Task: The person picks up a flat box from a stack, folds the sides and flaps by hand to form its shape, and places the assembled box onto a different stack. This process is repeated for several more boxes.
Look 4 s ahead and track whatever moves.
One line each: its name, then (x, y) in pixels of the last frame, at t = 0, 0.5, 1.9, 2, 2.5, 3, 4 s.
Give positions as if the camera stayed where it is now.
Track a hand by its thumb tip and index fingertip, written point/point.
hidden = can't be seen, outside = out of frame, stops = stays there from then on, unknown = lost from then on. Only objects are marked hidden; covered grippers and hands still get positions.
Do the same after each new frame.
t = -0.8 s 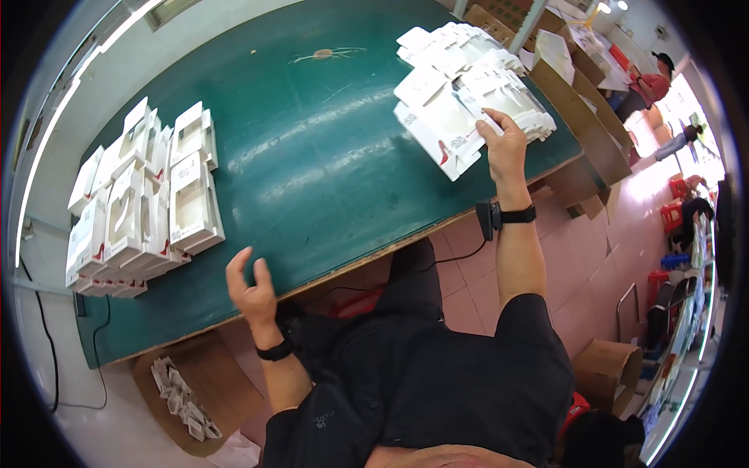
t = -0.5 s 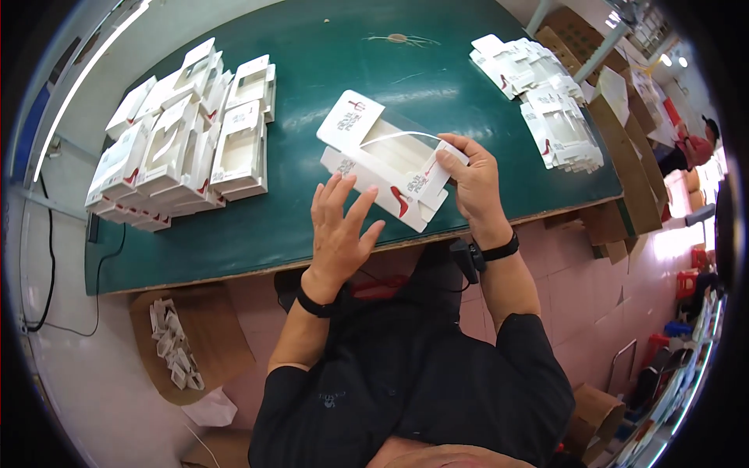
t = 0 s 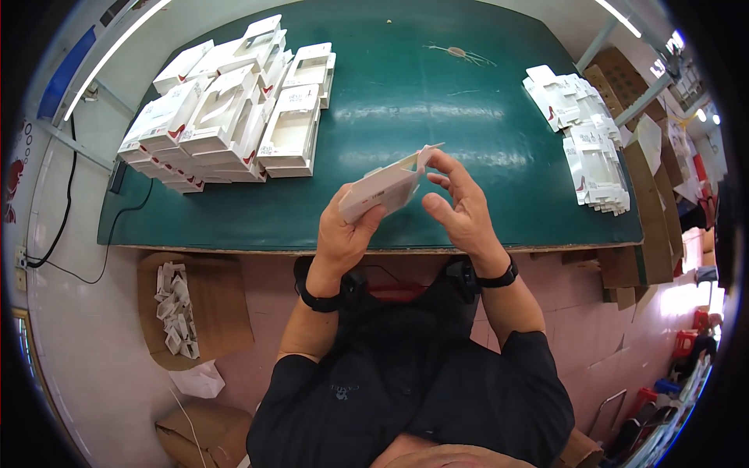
white cardboard box with clear window: (386, 187) (381, 189) (394, 195) (393, 195) (396, 198) (397, 204) (394, 211)
left hand: (385, 211)/(374, 183) (394, 211)/(346, 165) (380, 217)/(353, 171) (381, 218)/(353, 173) (386, 219)/(352, 175) (383, 217)/(348, 178) (373, 220)/(387, 197)
right hand: (426, 195)/(428, 149) (396, 206)/(404, 159) (417, 189)/(425, 146) (417, 189)/(426, 147) (425, 187)/(436, 161) (426, 188)/(436, 162) (422, 200)/(427, 160)

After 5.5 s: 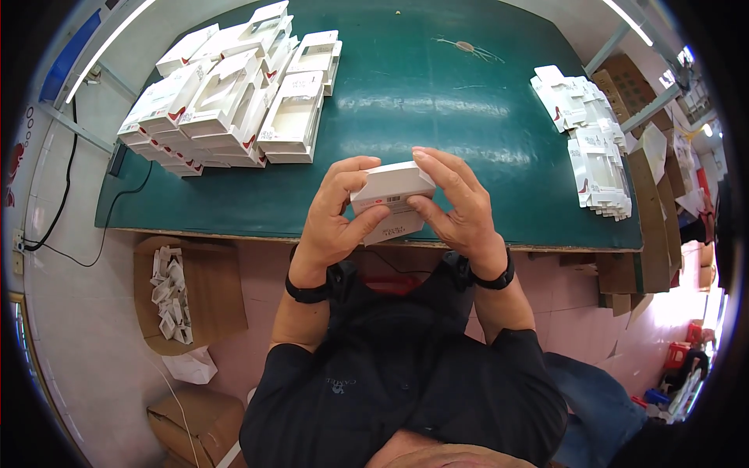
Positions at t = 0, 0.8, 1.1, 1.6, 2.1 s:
right hand: (411, 200)/(416, 155) (411, 203)/(409, 173) (411, 204)/(410, 177) (412, 202)/(415, 186) (412, 202)/(418, 175)

